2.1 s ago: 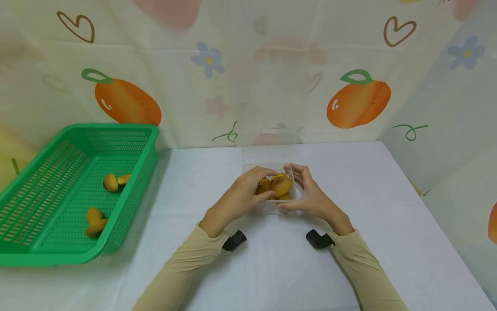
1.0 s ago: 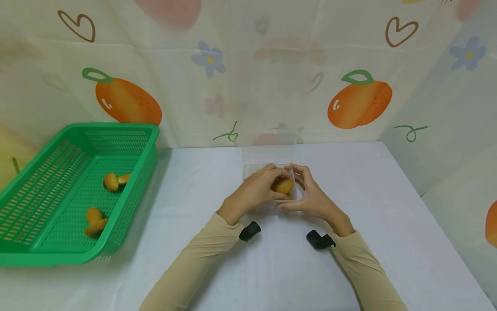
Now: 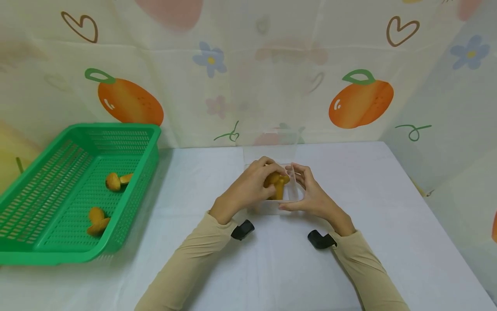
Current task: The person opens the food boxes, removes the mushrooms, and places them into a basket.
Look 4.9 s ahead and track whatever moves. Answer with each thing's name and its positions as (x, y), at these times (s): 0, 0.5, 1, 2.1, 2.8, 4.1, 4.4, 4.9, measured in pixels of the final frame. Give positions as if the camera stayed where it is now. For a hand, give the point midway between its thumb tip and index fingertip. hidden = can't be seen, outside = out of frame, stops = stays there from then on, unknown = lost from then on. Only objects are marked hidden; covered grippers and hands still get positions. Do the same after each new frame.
yellow-brown mushroom with long stem: (275, 180) (274, 182) (267, 180) (253, 180) (239, 182) (183, 187) (167, 188) (148, 187)
left hand: (273, 180) (268, 181) (260, 178) (248, 182) (235, 184) (179, 189) (165, 189) (144, 189)

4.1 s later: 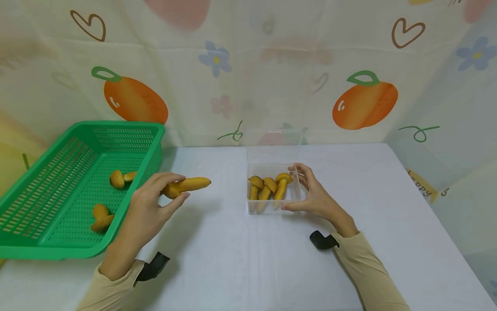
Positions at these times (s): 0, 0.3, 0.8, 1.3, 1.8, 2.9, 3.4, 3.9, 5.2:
yellow-brown mushroom with long stem: (186, 186) (171, 186) (151, 185) (132, 184) (120, 186) (105, 194) (105, 197) (122, 192) (122, 192)
left hand: (182, 187) (168, 187) (148, 186) (128, 185) (116, 186) (103, 195) (103, 197) (109, 196) (150, 194)

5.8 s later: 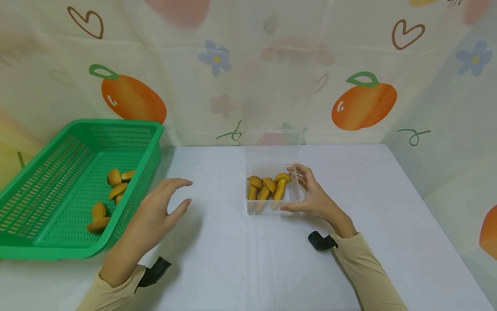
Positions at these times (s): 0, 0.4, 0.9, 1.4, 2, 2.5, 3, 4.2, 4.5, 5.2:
left hand: (186, 192) (208, 187) (229, 186) (246, 184) (255, 183) (256, 182) (252, 185) (253, 181) (255, 176) (248, 169)

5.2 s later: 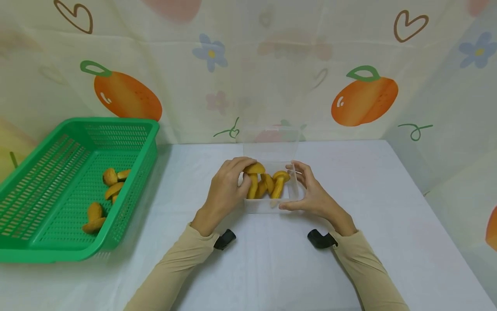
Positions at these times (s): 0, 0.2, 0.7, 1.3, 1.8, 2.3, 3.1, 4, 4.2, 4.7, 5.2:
yellow-brown mushroom with wide cap: (254, 179) (250, 177) (248, 176) (245, 174) (242, 176) (239, 186) (214, 188) (155, 187) (141, 185) (119, 181) (112, 184)
left hand: (246, 167) (242, 165) (243, 166) (238, 164) (240, 169) (241, 182) (217, 186) (157, 180) (143, 178) (116, 174) (108, 177)

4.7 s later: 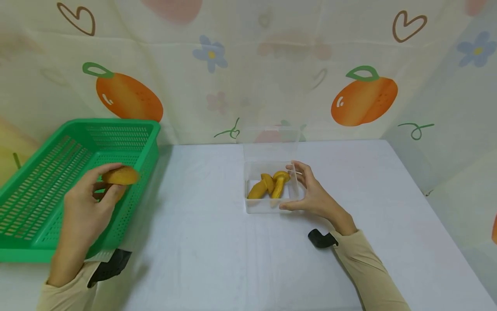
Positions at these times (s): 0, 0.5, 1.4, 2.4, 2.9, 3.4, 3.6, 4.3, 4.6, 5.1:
yellow-brown mushroom with wide cap: (120, 181) (114, 184) (106, 195) (103, 204) (101, 209) stops
left hand: (118, 174) (109, 177) (106, 188) (139, 183) (167, 180) (198, 177) (208, 175) (234, 173) (244, 175) (254, 177)

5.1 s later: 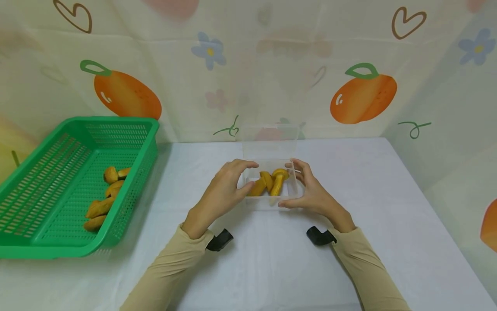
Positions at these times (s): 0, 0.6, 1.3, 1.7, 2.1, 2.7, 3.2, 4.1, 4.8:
yellow-brown mushroom with thick stem: (261, 184) (261, 184) (261, 184) (266, 182) (268, 183) (266, 184) (267, 182) (255, 170) (241, 169)
left hand: (252, 175) (263, 176) (266, 177) (264, 181) (264, 182) (265, 187) (265, 183) (255, 165) (239, 166)

